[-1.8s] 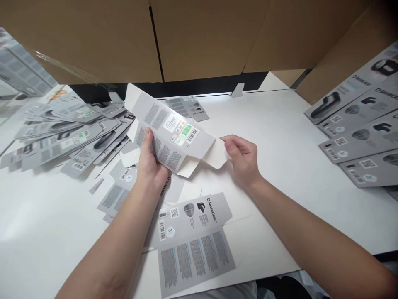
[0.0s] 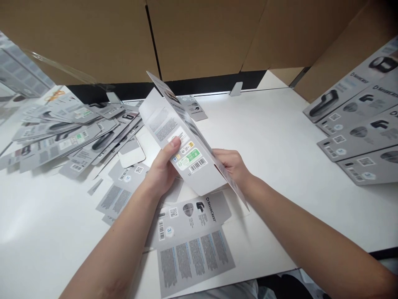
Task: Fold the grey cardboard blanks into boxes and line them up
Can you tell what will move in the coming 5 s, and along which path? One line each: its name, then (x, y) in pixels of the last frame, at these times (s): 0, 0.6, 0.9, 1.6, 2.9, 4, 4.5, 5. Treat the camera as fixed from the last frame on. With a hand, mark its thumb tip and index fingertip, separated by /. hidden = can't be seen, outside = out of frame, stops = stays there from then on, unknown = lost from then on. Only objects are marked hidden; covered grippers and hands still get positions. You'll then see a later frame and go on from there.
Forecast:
grey printed cardboard box blank: (185, 145) (186, 143) (191, 143) (178, 137) (167, 141) (181, 138) (182, 138) (184, 131)
left hand: (181, 134)/(190, 138) (183, 138)/(194, 135) (180, 134)/(195, 135) (174, 132)/(182, 133) (161, 127)/(181, 125) (184, 139)/(199, 134) (189, 146)/(198, 141) (185, 132)/(191, 126)
right hand: (201, 172)/(215, 178) (206, 169)/(220, 177) (200, 166)/(223, 175) (202, 160)/(219, 165) (196, 167)/(196, 147) (199, 174)/(197, 170) (203, 162)/(206, 174) (205, 146)/(204, 156)

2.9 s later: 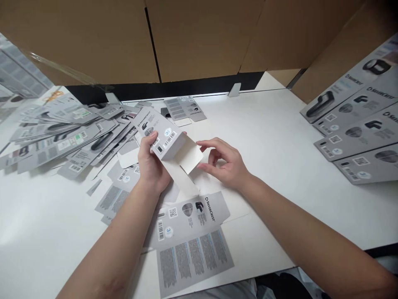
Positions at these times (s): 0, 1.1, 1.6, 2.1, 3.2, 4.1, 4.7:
grey printed cardboard box blank: (167, 141) (180, 139) (181, 139) (183, 132) (149, 129) (155, 127) (157, 127)
left hand: (161, 128)/(180, 125) (184, 140)/(198, 134) (188, 146)/(197, 142) (184, 133)/(190, 127) (154, 125)/(159, 123) (160, 128)/(167, 123) (161, 129)/(171, 127)
right hand: (195, 167)/(195, 148) (199, 174)/(196, 170) (202, 162)/(205, 174) (205, 147)/(204, 156) (202, 149)/(209, 161) (207, 149)/(215, 161) (201, 156)/(207, 171)

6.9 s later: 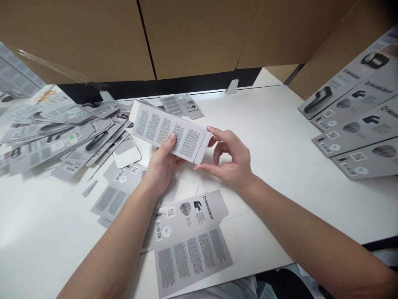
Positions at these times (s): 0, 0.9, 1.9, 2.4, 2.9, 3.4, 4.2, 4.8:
grey printed cardboard box blank: (170, 133) (171, 133) (172, 130) (171, 130) (172, 132) (162, 130) (202, 131) (233, 123)
left hand: (178, 129)/(187, 130) (183, 132)/(188, 130) (179, 130)/(182, 128) (183, 132)/(183, 128) (182, 133)/(185, 133) (167, 128)/(175, 128) (204, 167)/(191, 143) (208, 173)/(190, 130)
right hand: (193, 171)/(205, 130) (193, 171)/(207, 130) (195, 163)/(201, 138) (194, 162)/(201, 139) (201, 157)/(203, 144) (203, 156)/(204, 142) (196, 162)/(214, 130) (212, 160)/(222, 130)

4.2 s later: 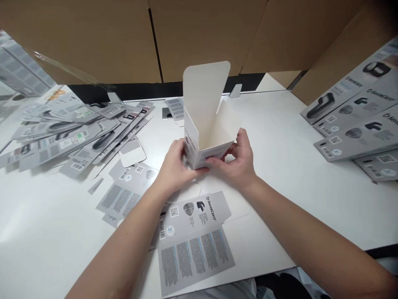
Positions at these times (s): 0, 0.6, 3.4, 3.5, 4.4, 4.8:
grey printed cardboard box blank: (208, 133) (237, 126) (387, 200) stops
grey printed cardboard box blank: (193, 238) (193, 238) (193, 238) (193, 238) (191, 218) (192, 214)
left hand: (208, 168)/(195, 145) (211, 174)/(194, 132) (205, 162)/(199, 142) (203, 158)/(196, 140) (201, 163)/(203, 155) (201, 174)/(207, 162)
right hand: (201, 163)/(219, 133) (217, 161)/(226, 133) unknown

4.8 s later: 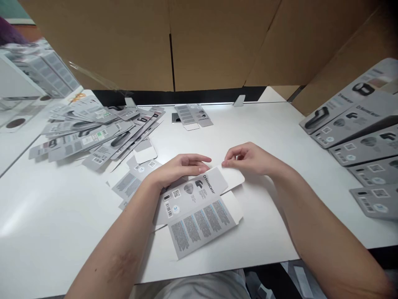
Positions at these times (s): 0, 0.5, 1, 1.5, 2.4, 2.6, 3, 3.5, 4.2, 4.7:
grey printed cardboard box blank: (198, 208) (198, 199) (195, 179) (214, 164) (192, 149) (194, 148) (196, 148) (198, 150) (193, 142) (190, 140)
left hand: (209, 171)/(213, 162) (213, 177)/(203, 179) (206, 151)/(200, 158) (203, 138)/(223, 152) (183, 127)/(192, 135) (184, 128)/(194, 136) (194, 133)/(202, 143) (197, 138)/(213, 145) (208, 139)/(203, 140) (208, 140)/(196, 138)
right hand: (218, 166)/(227, 169) (223, 148)/(226, 154) (213, 162)/(221, 171) (229, 132)/(235, 141) (206, 178)/(206, 151) (214, 165)/(211, 162) (213, 165)/(205, 158) (214, 167)/(202, 153) (216, 161)/(208, 143) (222, 160)/(214, 143)

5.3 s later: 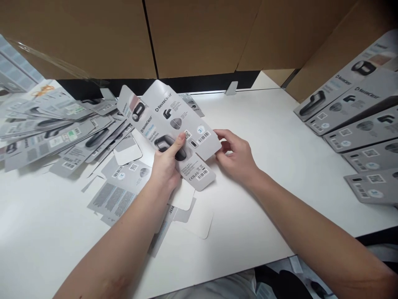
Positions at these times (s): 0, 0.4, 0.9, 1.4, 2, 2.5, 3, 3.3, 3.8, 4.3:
grey printed cardboard box blank: (173, 135) (178, 132) (186, 140) (201, 148) (195, 161) (188, 148) (184, 145) (184, 146) (168, 143) (175, 144)
left hand: (189, 131)/(180, 131) (198, 133)/(192, 132) (200, 139)/(193, 138) (213, 156)/(207, 154) (198, 137)/(191, 139) (184, 128)/(183, 131) unknown
right hand: (212, 147)/(207, 137) (205, 144)/(209, 135) (207, 145)/(209, 156) (203, 151)/(204, 147) (199, 155)/(201, 157) (213, 135)/(205, 142) (204, 151)/(196, 132) (208, 156)/(192, 135) (195, 176)/(190, 143) (192, 183)/(197, 165)

